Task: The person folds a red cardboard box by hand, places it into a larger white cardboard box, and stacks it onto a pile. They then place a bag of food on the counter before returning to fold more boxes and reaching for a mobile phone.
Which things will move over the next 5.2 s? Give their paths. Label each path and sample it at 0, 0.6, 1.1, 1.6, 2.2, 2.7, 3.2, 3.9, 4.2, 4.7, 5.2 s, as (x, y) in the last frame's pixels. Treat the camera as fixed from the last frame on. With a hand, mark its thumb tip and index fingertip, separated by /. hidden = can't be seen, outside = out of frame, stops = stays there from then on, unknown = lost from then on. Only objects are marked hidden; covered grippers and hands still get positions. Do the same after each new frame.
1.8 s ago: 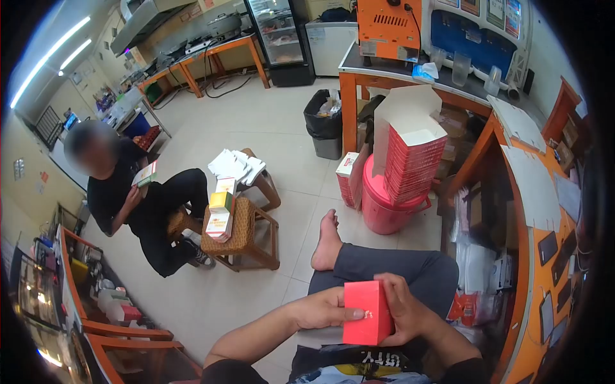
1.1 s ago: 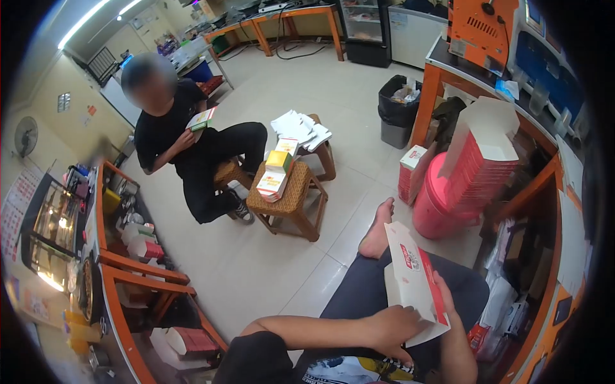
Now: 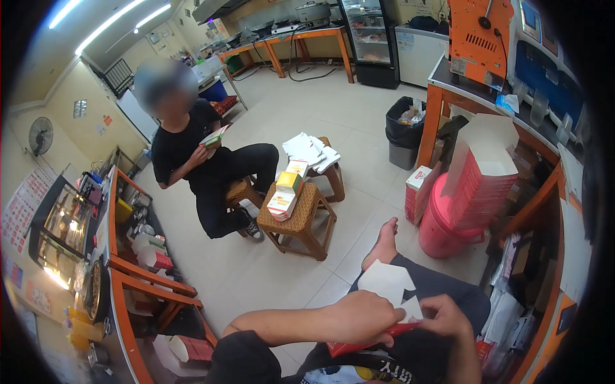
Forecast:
red and white cardboard food box: (391, 305) (394, 324) (414, 334) (428, 308) (419, 333) (421, 324) (418, 314) (400, 346) (400, 346) (400, 339) (407, 317)
left hand: (391, 340)/(386, 321) (389, 322)/(397, 324) (399, 329)/(409, 325) (415, 330)/(409, 322) (410, 352)/(416, 341) (412, 355)/(414, 347) (417, 324)/(421, 329) (401, 353)/(413, 351) (401, 354)/(413, 354) (406, 330)/(412, 331) (404, 305)/(411, 299)
right hand: (412, 323)/(408, 310) (422, 295)/(427, 293) (423, 300)/(423, 299) (490, 226)/(498, 198) (524, 143)/(533, 119) (431, 326)/(436, 317) (439, 307)/(443, 305) (413, 349)/(415, 332) (412, 344)/(413, 330) (416, 331)/(409, 316) (528, 173)/(542, 153)

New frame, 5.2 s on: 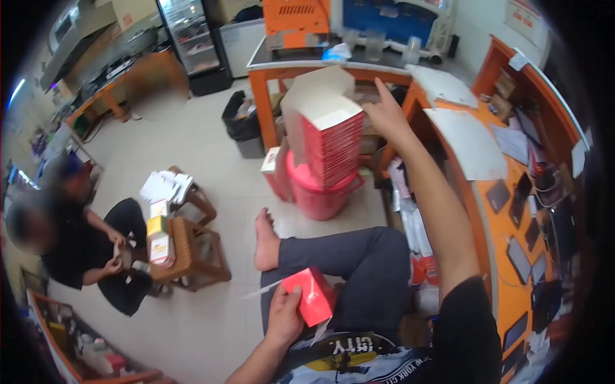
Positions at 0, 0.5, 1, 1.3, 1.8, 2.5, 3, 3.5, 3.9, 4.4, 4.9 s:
red and white cardboard food box: (309, 296) (294, 281) (293, 262) (290, 267) (295, 270) (294, 260) (284, 261) (314, 286) (311, 289) (321, 236) (304, 243)
left hand: (298, 288)/(303, 279) (277, 273)/(281, 262) (280, 251)/(283, 243) (278, 256)/(283, 247) (285, 257)/(293, 257) (292, 264)/(297, 257) (302, 266)/(302, 262) (302, 269)/(317, 264) (303, 265)/(316, 271) (289, 261)/(293, 264) (272, 264)/(269, 254)
right hand: (366, 105)/(378, 79) (325, 205)/(316, 171) (312, 296)/(320, 263) (318, 293)/(311, 277) (320, 298)/(315, 290) (319, 288)/(320, 280) (313, 293)/(312, 279) (315, 314)/(311, 273) (319, 315)/(308, 283) (332, 274)/(339, 231) (346, 232)/(341, 221)

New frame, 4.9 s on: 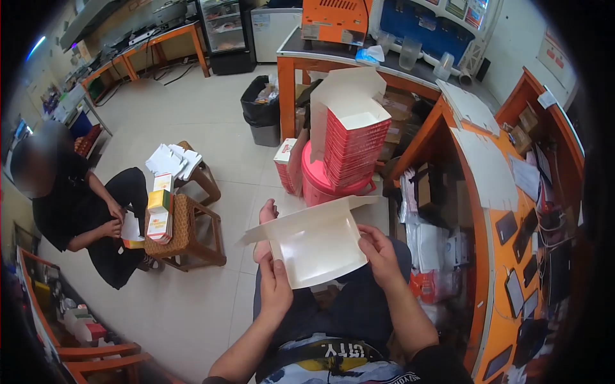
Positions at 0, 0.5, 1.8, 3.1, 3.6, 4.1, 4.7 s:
red and white cardboard food box: (315, 245) (321, 245) (359, 106) (365, 100) (358, 104) stops
left hand: (279, 262)/(277, 250) (283, 262)/(276, 246) (344, 130)/(337, 118) (323, 108)/(322, 105) (337, 128)/(314, 109) (359, 148)/(348, 118) (364, 146)/(348, 110)
right hand: (360, 241)/(356, 228) (361, 232)/(356, 223) (383, 100)/(385, 98) (339, 111)/(340, 112) (352, 111)/(360, 116) (423, 115)/(431, 109) (463, 148)/(477, 156)

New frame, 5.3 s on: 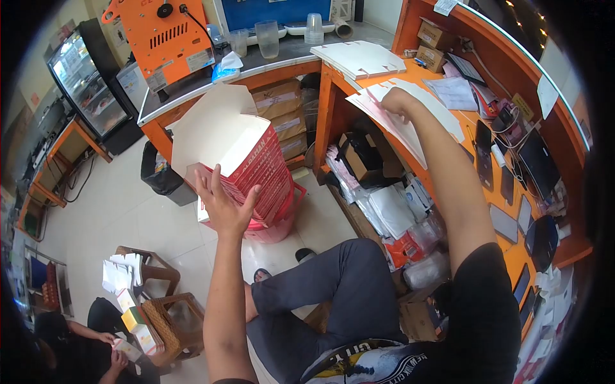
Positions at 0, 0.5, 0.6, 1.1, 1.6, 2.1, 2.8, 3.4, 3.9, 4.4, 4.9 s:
red and white cardboard food box: (413, 115) (431, 75) (421, 61) (334, 342) outside outside (259, 376) (220, 380) (268, 362) (270, 369) (251, 379)
left hand: (256, 188)/(216, 167) (264, 226)/(230, 213) (285, 237)/(251, 219) (340, 360)/(237, 320) outside outside (258, 383)/(263, 376) outside/(218, 375) (290, 361)/(292, 350) (303, 362)/(297, 350) outside/(284, 376)
right hand: (376, 105)/(389, 106) (440, 41)/(440, 39) (452, 47)/(450, 41) (380, 367)/(385, 364) outside (222, 376)/(211, 369) (257, 345)/(243, 323) (234, 359)/(211, 331) (295, 357)/(273, 355) (303, 361)/(288, 368) (286, 377)/(284, 369)

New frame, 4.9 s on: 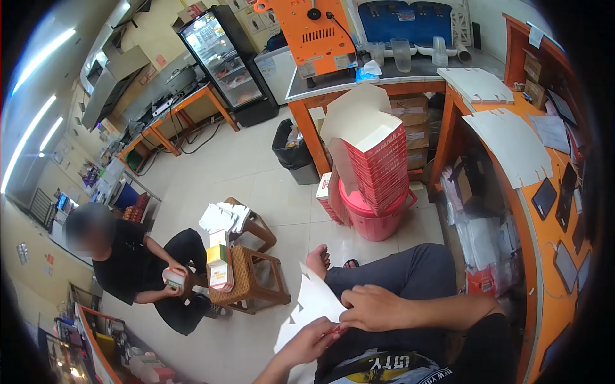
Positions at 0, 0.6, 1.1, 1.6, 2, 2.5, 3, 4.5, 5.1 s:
red and white cardboard food box: (315, 315) (331, 329) (315, 294) (305, 260) (314, 259) (342, 294) (346, 305) (346, 274) (359, 334)
left hand: (336, 336)/(342, 328) (325, 328)/(341, 312) (297, 274)/(311, 258) (279, 244)/(289, 230) (313, 264)/(320, 254) (337, 304)/(338, 280) (332, 304)/(346, 291) (362, 308)/(341, 300) (358, 328)/(369, 327)
right hand: (345, 325)/(348, 318) (348, 337)/(330, 297) (340, 312)/(343, 281) (339, 311)/(334, 293) (341, 294)/(341, 284) (361, 335)/(342, 264) (362, 335)/(347, 276) (368, 280)/(366, 282) (356, 326)/(361, 319)

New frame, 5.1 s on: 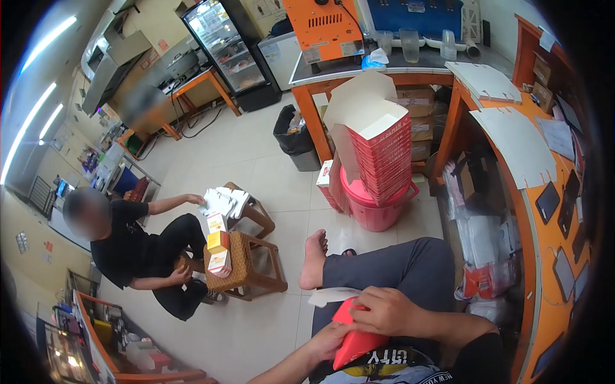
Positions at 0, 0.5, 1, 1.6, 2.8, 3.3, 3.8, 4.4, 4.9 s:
red and white cardboard food box: (356, 328) (369, 336) (364, 337) (321, 291) (327, 286) (311, 295) (321, 323) (326, 306) (350, 279)
left hand: (355, 321)/(366, 320) (372, 334)/(385, 329) (372, 340)/(386, 330) (304, 276)/(309, 256) (326, 293)/(328, 281) (331, 295)/(336, 286) (311, 306)/(327, 296) (298, 292)/(326, 290) (328, 293)/(350, 289)
right hand: (353, 320)/(359, 313) (382, 329)/(363, 316) (374, 330)/(359, 327) (342, 327)/(351, 305) (342, 309)/(350, 303) (345, 341)/(336, 311) (339, 346)/(318, 302) (348, 330)/(329, 288) (359, 319)/(364, 272)

